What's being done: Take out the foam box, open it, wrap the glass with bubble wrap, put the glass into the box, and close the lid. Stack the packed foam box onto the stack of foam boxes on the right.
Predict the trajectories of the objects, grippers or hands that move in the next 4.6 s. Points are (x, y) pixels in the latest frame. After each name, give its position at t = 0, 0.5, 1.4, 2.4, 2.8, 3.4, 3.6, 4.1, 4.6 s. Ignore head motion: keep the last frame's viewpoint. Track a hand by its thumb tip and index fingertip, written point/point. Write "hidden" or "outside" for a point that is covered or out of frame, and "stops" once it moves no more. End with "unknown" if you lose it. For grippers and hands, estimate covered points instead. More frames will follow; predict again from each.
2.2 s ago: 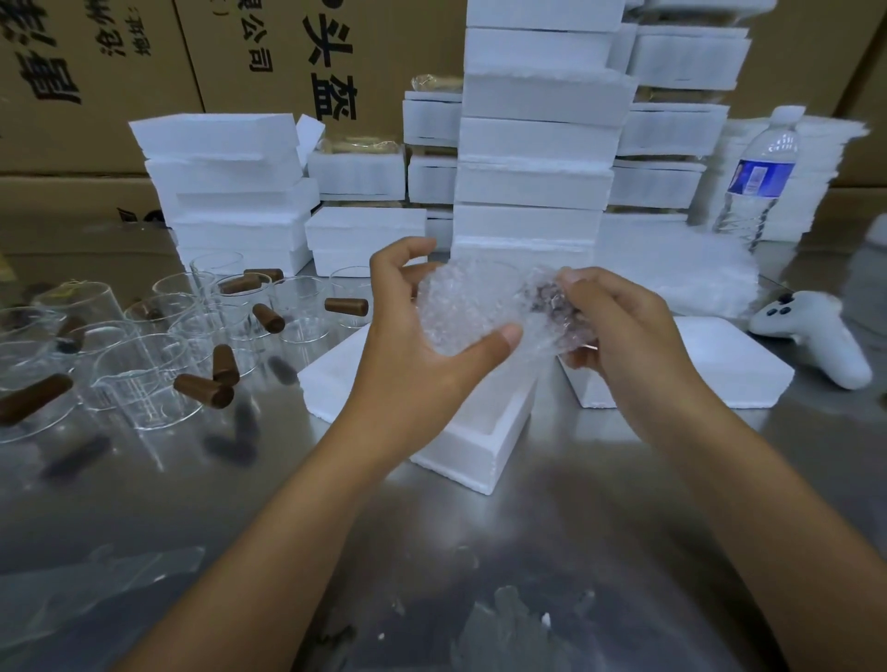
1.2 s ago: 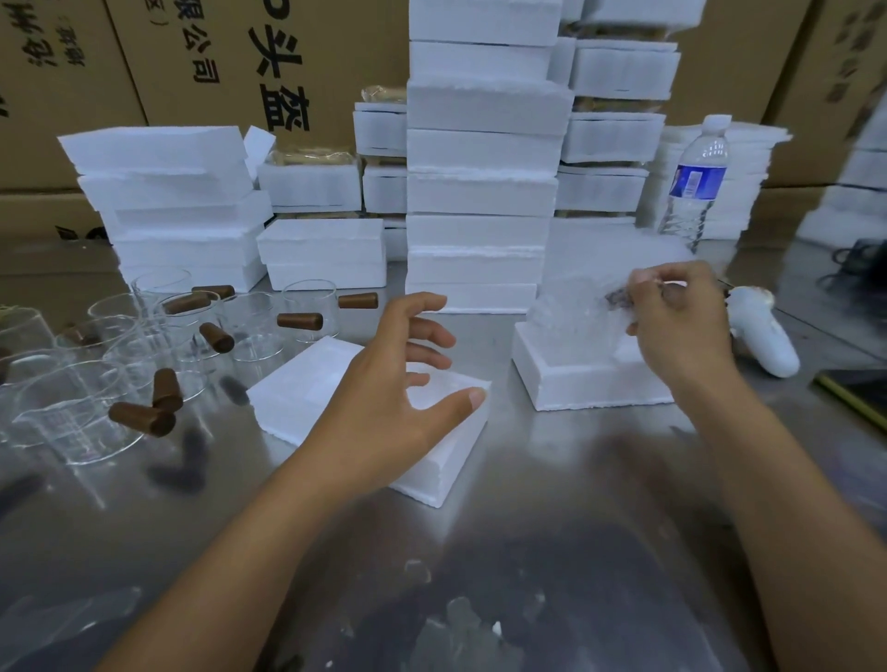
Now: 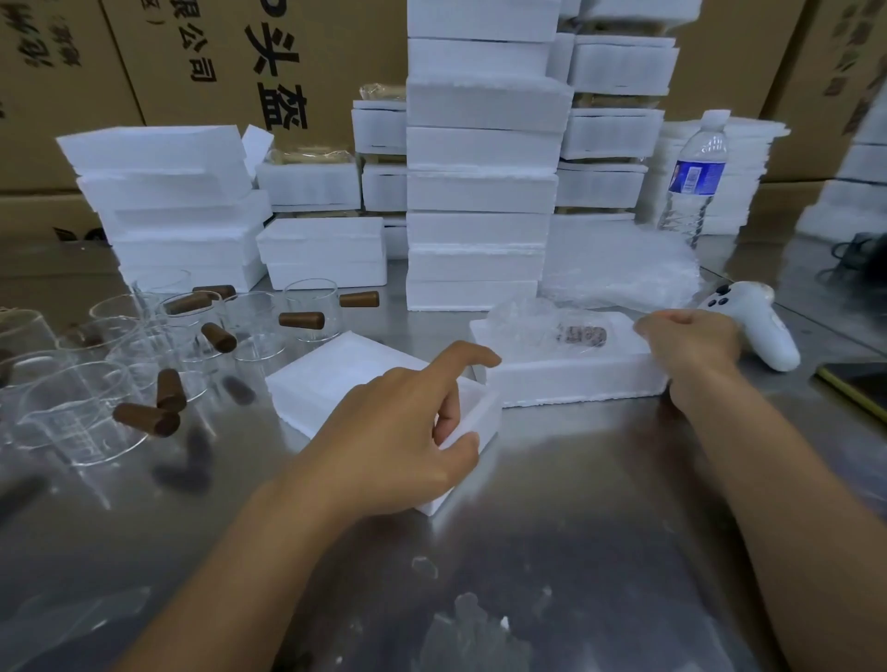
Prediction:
white foam box base: (571, 367) (551, 368) (488, 388) (493, 388) (498, 388) (487, 370) (505, 322) (503, 23) (496, 54)
white foam box lid: (377, 405) (311, 184) (481, 303) (497, 327) (501, 329) (488, 303) (512, 250) outside outside
left hand: (479, 436)/(506, 364) (251, 185)/(210, 158) (373, 309)/(381, 296) (406, 309)/(404, 275) (404, 310)/(402, 280) (371, 301)/(384, 266) (351, 303)/(378, 281) (393, 330)/(405, 323) (414, 346)/(414, 330)
right hand: (639, 322)/(639, 321) (628, 329)/(617, 334) (568, 270)/(555, 277) (552, 301)/(543, 316) (552, 303)/(543, 317) (550, 296)/(530, 300) (591, 241)/(568, 245) outside outside

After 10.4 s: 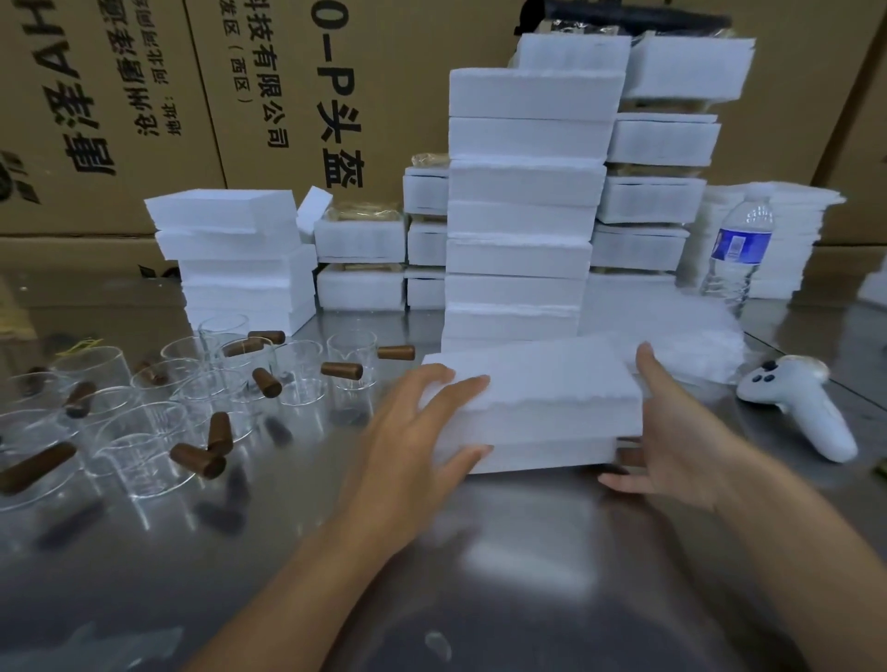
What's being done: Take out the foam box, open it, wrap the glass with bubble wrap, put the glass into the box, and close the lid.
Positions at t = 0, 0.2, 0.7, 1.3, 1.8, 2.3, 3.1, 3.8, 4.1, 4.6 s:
white foam box base: (534, 450) (527, 433) (574, 416) (569, 420) (567, 434) (556, 438) stops
white foam box lid: (534, 388) (475, 336) (383, 380) (385, 415) (372, 427) (362, 429) stops
glass cup with wooden handle: (352, 360) (352, 360) (352, 360) (352, 360) (352, 360) (352, 360) (382, 301) (405, 351) stops
left hand: (483, 440)/(478, 376) (457, 393)/(435, 342) (437, 401)/(398, 393) (436, 412)/(443, 432) (464, 426)/(457, 391) (410, 371)/(421, 373) (378, 334)/(381, 340) (392, 337)/(418, 340) (391, 338)/(418, 339) (382, 338)/(415, 345)
right hand: (631, 341)/(570, 401) (583, 380)/(578, 400) (640, 383)/(645, 385) (648, 403)/(639, 413) (634, 387)/(638, 419) (436, 324)/(441, 312) (431, 310)/(428, 329) (601, 311)/(592, 307) (619, 362)/(628, 331) (642, 326)/(639, 337)

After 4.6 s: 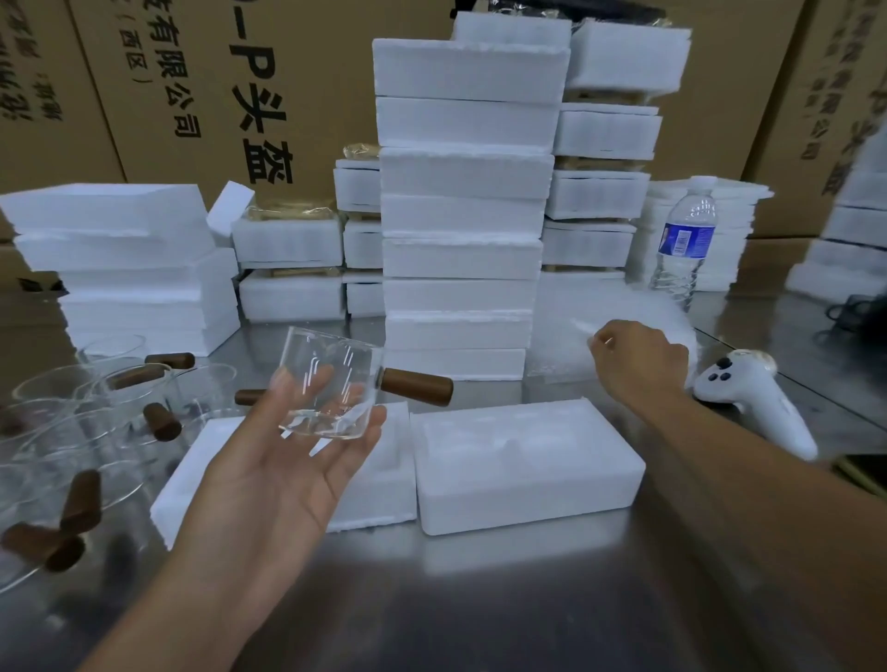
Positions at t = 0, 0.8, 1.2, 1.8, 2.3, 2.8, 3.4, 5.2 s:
glass cup with wooden handle: (330, 384) (192, 344) (280, 379) (428, 350) (445, 341) (455, 325) (419, 380) (331, 445)
bubble wrap sheet: (603, 330) (425, 449) (409, 482) (431, 462) (392, 481) (355, 454) (289, 382) (422, 434)
left hand: (290, 368)/(335, 374) (128, 340)/(246, 322) (278, 347)/(322, 336) (439, 457)/(379, 355) (432, 482)/(422, 451) (372, 425)/(385, 437) (329, 385)/(342, 392) (305, 425)/(350, 348)
right hand: (600, 327)/(597, 339) (339, 496)/(340, 484) (442, 400)/(482, 321) (501, 367)/(499, 352) (518, 363)/(513, 352) (523, 354)/(508, 341) (496, 386)/(497, 380) unknown

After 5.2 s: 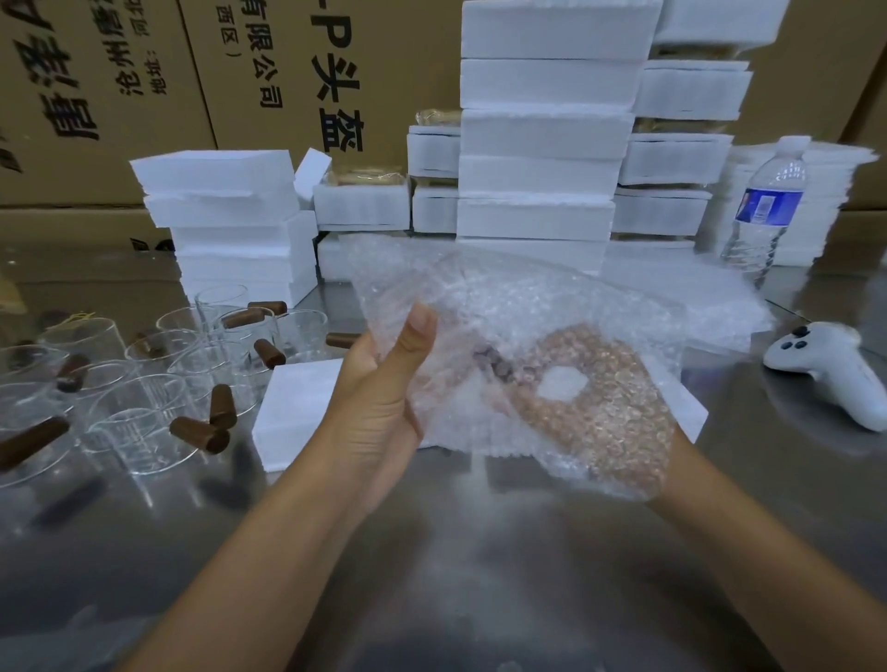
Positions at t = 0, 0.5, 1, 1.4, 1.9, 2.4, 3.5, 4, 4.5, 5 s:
glass cup with wooden handle: (450, 346) (365, 328) (425, 341) (466, 351) (464, 357) (472, 350) (483, 376) (491, 389) (505, 408) (496, 401)
bubble wrap sheet: (513, 353) (431, 286) (480, 286) (529, 283) (501, 282) (481, 267) (483, 343) (505, 347) (522, 381) (496, 395)
left hand: (439, 322)/(440, 289) (311, 283)/(380, 265) (362, 292)/(442, 278) (474, 331)/(475, 295) (478, 330)/(452, 304) (479, 333)/(460, 299) (517, 405)/(503, 348) (534, 404)/(513, 334) (549, 426)/(550, 358) (542, 438)/(485, 324)

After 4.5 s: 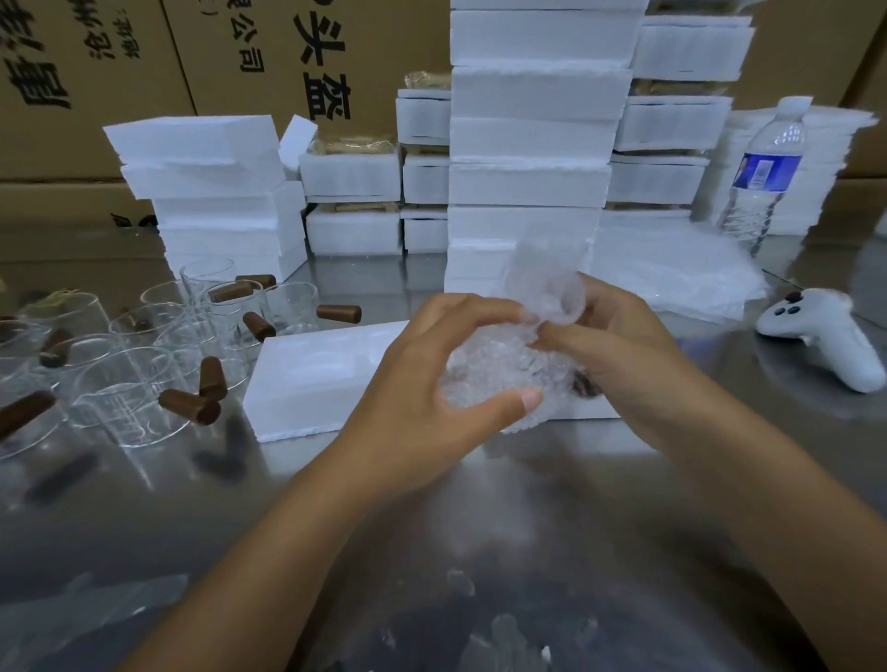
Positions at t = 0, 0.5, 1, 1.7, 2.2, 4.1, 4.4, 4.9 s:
white foam box lid: (346, 380) (346, 380) (346, 380) (346, 380) (346, 380) (476, 270) (527, 286) (527, 314)
glass cup with wooden handle: (499, 371) (489, 363) (527, 400) (495, 320) (528, 324) (514, 350) (514, 350) hidden
bubble wrap sheet: (516, 344) (490, 358) (529, 400) (495, 316) (528, 321) (505, 351) (505, 351) hidden
left hand: (543, 388)/(544, 318) (536, 400)/(478, 286) (564, 436)/(564, 316) (538, 373)/(441, 239) (525, 405)/(512, 337) (361, 305)/(377, 280) (405, 283)/(422, 294) (431, 312)/(432, 275)
right hand: (512, 336)/(505, 301) (494, 321)/(514, 346) (510, 379)/(511, 336) (560, 271)/(546, 297) (582, 284)/(574, 303) (603, 248)/(582, 248) (621, 272)/(611, 271) (595, 289)/(586, 308)

